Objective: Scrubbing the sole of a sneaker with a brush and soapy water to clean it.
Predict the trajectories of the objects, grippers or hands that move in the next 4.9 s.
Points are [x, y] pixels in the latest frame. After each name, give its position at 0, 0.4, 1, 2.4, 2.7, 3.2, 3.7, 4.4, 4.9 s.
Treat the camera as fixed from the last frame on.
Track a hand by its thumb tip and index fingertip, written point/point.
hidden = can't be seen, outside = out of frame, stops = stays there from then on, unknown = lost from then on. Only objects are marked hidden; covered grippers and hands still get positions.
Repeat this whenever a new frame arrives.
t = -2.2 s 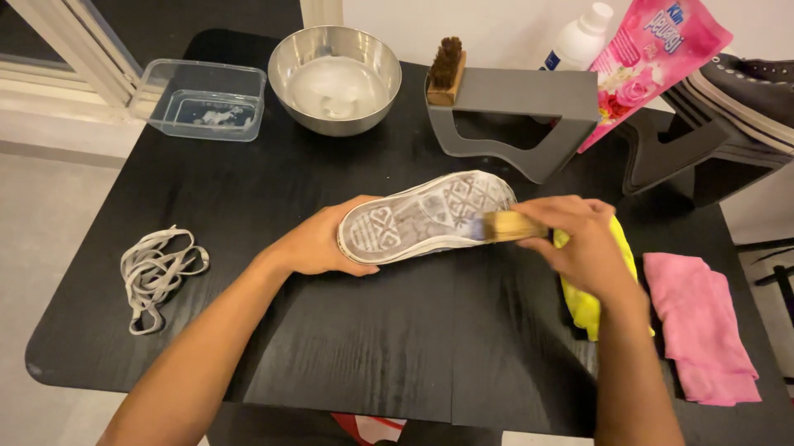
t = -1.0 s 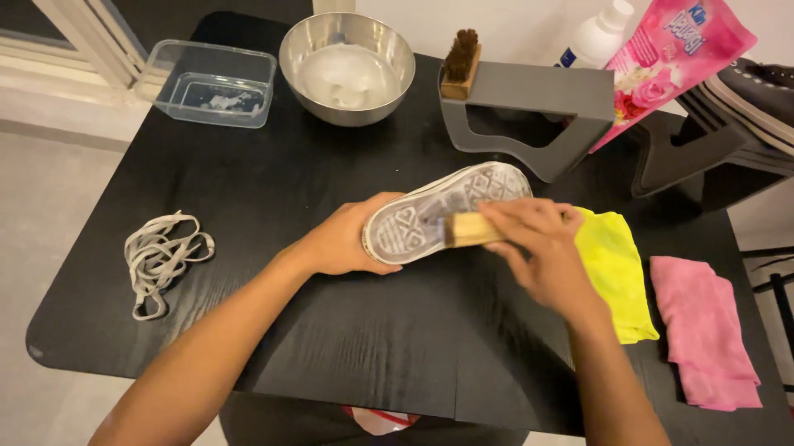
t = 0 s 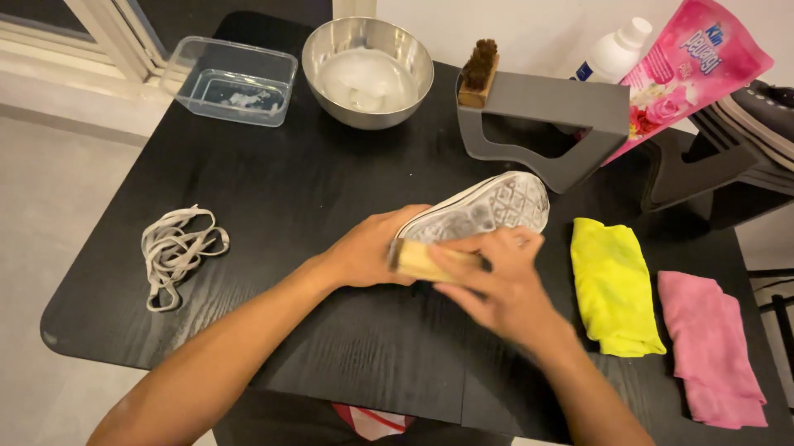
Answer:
gray canvas sneaker with white rubber trim: [469, 217] [469, 220] [463, 220] [463, 220] [463, 221] [464, 219] [457, 220] [452, 214] [450, 215]
light wooden scrub brush with blue bristles: [432, 261] [430, 268] [490, 237] [519, 202] [488, 217] [443, 244] [522, 202] [543, 200] [502, 209]
left hand: [418, 283]/[440, 207] [421, 279]/[440, 208] [418, 279]/[433, 205] [418, 278]/[433, 206] [413, 279]/[432, 207] [411, 280]/[433, 207] [405, 278]/[430, 207] [396, 272]/[420, 202] [395, 271]/[419, 202]
right hand: [442, 279]/[437, 254] [440, 285]/[435, 266] [486, 260]/[486, 243] [507, 227]/[523, 191] [483, 241]/[495, 204] [444, 266]/[457, 226] [510, 221]/[533, 185] [534, 211]/[561, 178] [497, 224]/[518, 185]

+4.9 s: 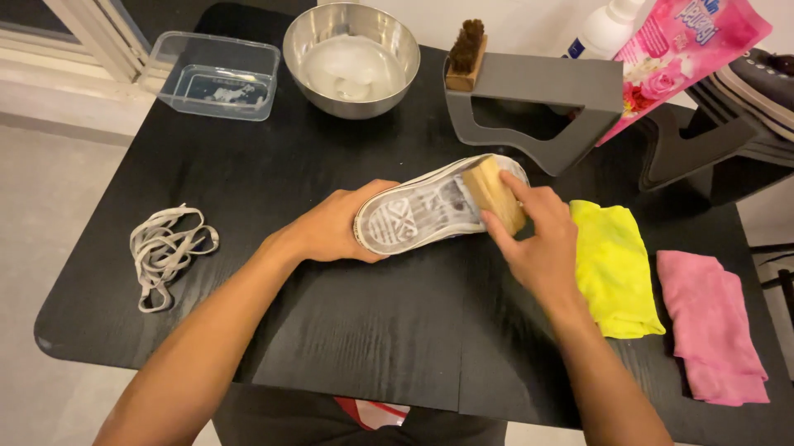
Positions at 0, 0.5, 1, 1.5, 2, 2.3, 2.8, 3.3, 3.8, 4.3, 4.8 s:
gray canvas sneaker with white rubber trim: [439, 204] [442, 206] [445, 203] [444, 203] [443, 203] [444, 204] [441, 203] [436, 194] [430, 187] [435, 189] [445, 200]
light wooden scrub brush with blue bristles: [494, 196] [465, 209] [529, 185] [530, 185] [530, 185] [529, 185] [506, 195] [517, 186] [503, 197] [481, 203] [485, 203]
left hand: [386, 263]/[407, 191] [385, 264]/[408, 191] [387, 264]/[409, 190] [386, 265]/[409, 190] [386, 264]/[407, 192] [386, 265]/[408, 192] [389, 262]/[407, 188] [400, 253]/[405, 186] [401, 233]/[397, 186] [403, 250]/[404, 193] [407, 265]/[411, 198]
right hand: [489, 212]/[509, 170] [462, 229]/[481, 186] [513, 202]/[541, 162] [518, 199]/[545, 162] [518, 199]/[546, 164] [518, 199]/[546, 164] [493, 217]/[513, 177] [509, 211]/[525, 174] [507, 219]/[511, 182] [486, 221]/[491, 185] [488, 222]/[496, 182]

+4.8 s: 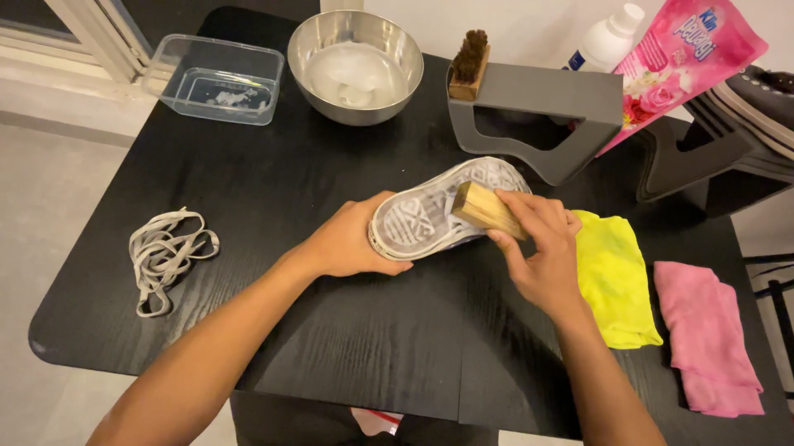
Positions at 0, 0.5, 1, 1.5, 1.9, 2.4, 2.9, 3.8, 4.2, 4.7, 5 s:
light wooden scrub brush with blue bristles: [488, 212] [490, 213] [484, 216] [501, 214] [499, 219] [518, 199] [515, 204] [532, 189] [539, 190] [547, 187] [477, 209]
left hand: [409, 273]/[413, 206] [404, 276]/[415, 203] [406, 280]/[421, 206] [405, 279]/[419, 204] [406, 278]/[419, 202] [408, 267]/[413, 197] [407, 242]/[402, 196] [404, 278]/[417, 206] [409, 281]/[422, 206] [419, 257]/[412, 202] [426, 270]/[418, 210]
right hand: [489, 230]/[498, 192] [492, 231]/[503, 194] [487, 237]/[495, 201] [505, 236]/[504, 201] [502, 238]/[498, 207] [521, 222]/[526, 186] [522, 226]/[527, 190] [528, 213]/[539, 180] [525, 212]/[551, 179] [536, 209]/[567, 178] [468, 229]/[495, 195]

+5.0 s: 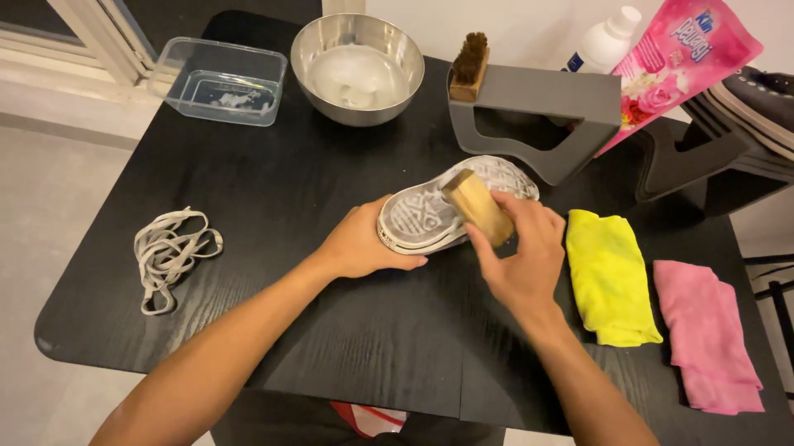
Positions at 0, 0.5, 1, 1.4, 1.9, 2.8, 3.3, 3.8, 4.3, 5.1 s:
gray canvas sneaker with white rubber trim: [455, 206] [463, 209] [466, 218] [466, 218] [469, 221] [449, 216] [449, 215] [444, 209] [439, 218] [448, 224]
light wooden scrub brush with blue bristles: [478, 207] [461, 216] [462, 232] [471, 223] [451, 221] [533, 194] [537, 194] [535, 195] [506, 206] [495, 209]
left hand: [427, 267]/[419, 208] [427, 275]/[424, 209] [422, 282]/[431, 211] [419, 280]/[430, 210] [417, 282]/[433, 212] [395, 270]/[418, 201] [397, 274]/[416, 200] [390, 265]/[406, 203] [381, 272]/[403, 212] [390, 277]/[413, 208]
right hand: [469, 227]/[496, 193] [464, 237]/[481, 199] [469, 251]/[468, 215] [474, 250]/[475, 216] [460, 250]/[466, 216] [525, 215]/[545, 182] [525, 212]/[546, 182] [530, 213]/[550, 184] [507, 227]/[516, 192] [493, 226]/[516, 190]

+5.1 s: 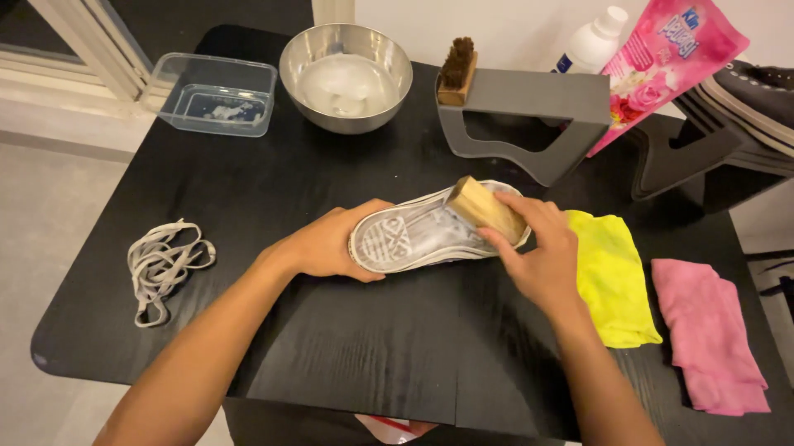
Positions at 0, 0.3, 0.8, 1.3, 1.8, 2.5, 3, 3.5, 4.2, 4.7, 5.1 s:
gray canvas sneaker with white rubber trim: [439, 228] [444, 231] [444, 221] [439, 216] [438, 211] [437, 214] [437, 217] [455, 222] [459, 230] [453, 227] [444, 227]
light wooden scrub brush with blue bristles: [486, 212] [528, 198] [545, 191] [530, 204] [549, 212] [564, 203] [539, 214] [488, 211] [462, 219] [520, 199] [511, 203]
left hand: [382, 283]/[404, 213] [387, 284]/[409, 214] [390, 279]/[403, 201] [389, 274]/[395, 210] [385, 262]/[396, 204] [384, 264]/[398, 203] [385, 278]/[396, 212] [412, 286]/[414, 209] [409, 289]/[421, 214] [404, 289]/[416, 213] [394, 286]/[413, 213]
right hand: [485, 229]/[507, 192] [519, 214]/[544, 185] [544, 212]/[565, 180] [530, 228]/[549, 192] [552, 234]/[562, 206] [568, 223]/[571, 191] [540, 237]/[539, 198] [490, 236]/[494, 198] [461, 248]/[465, 215] [509, 226]/[523, 191] [501, 224]/[518, 192]

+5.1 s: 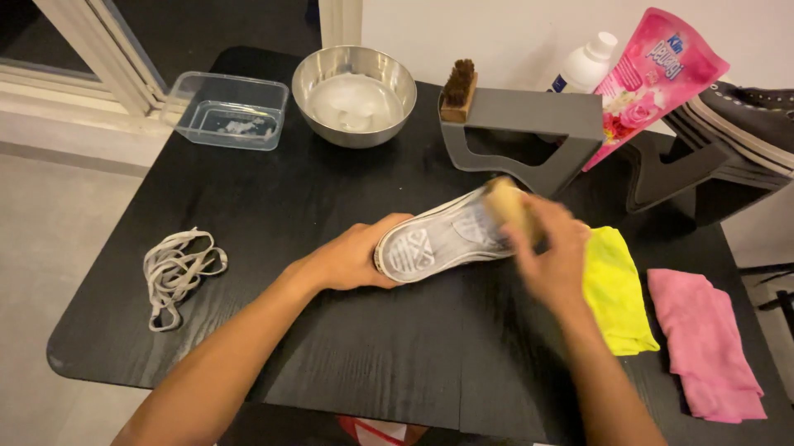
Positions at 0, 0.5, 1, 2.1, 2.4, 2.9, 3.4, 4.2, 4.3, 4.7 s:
gray canvas sneaker with white rubber trim: [449, 235] [448, 233] [449, 236] [446, 237] [445, 234] [431, 226] stops
light wooden scrub brush with blue bristles: [512, 213] [539, 208] [565, 201] [540, 203] [540, 207] [523, 218] [513, 220] [488, 234] [501, 227] [494, 230]
left hand: [401, 292]/[419, 222] [386, 285]/[413, 218] [385, 279]/[417, 215] [380, 271]/[414, 207] [383, 282]/[416, 211] [375, 275]/[397, 205] [374, 277]/[396, 208] [378, 280]/[395, 208] stops
right hand: [503, 234]/[519, 203] [529, 221]/[550, 195] [566, 211]/[585, 185] [549, 221]/[555, 182] [534, 224]/[548, 189] [524, 226]/[542, 199] [510, 229]/[527, 202] [482, 245]/[503, 212] [490, 242]/[512, 211] [487, 241]/[508, 208]

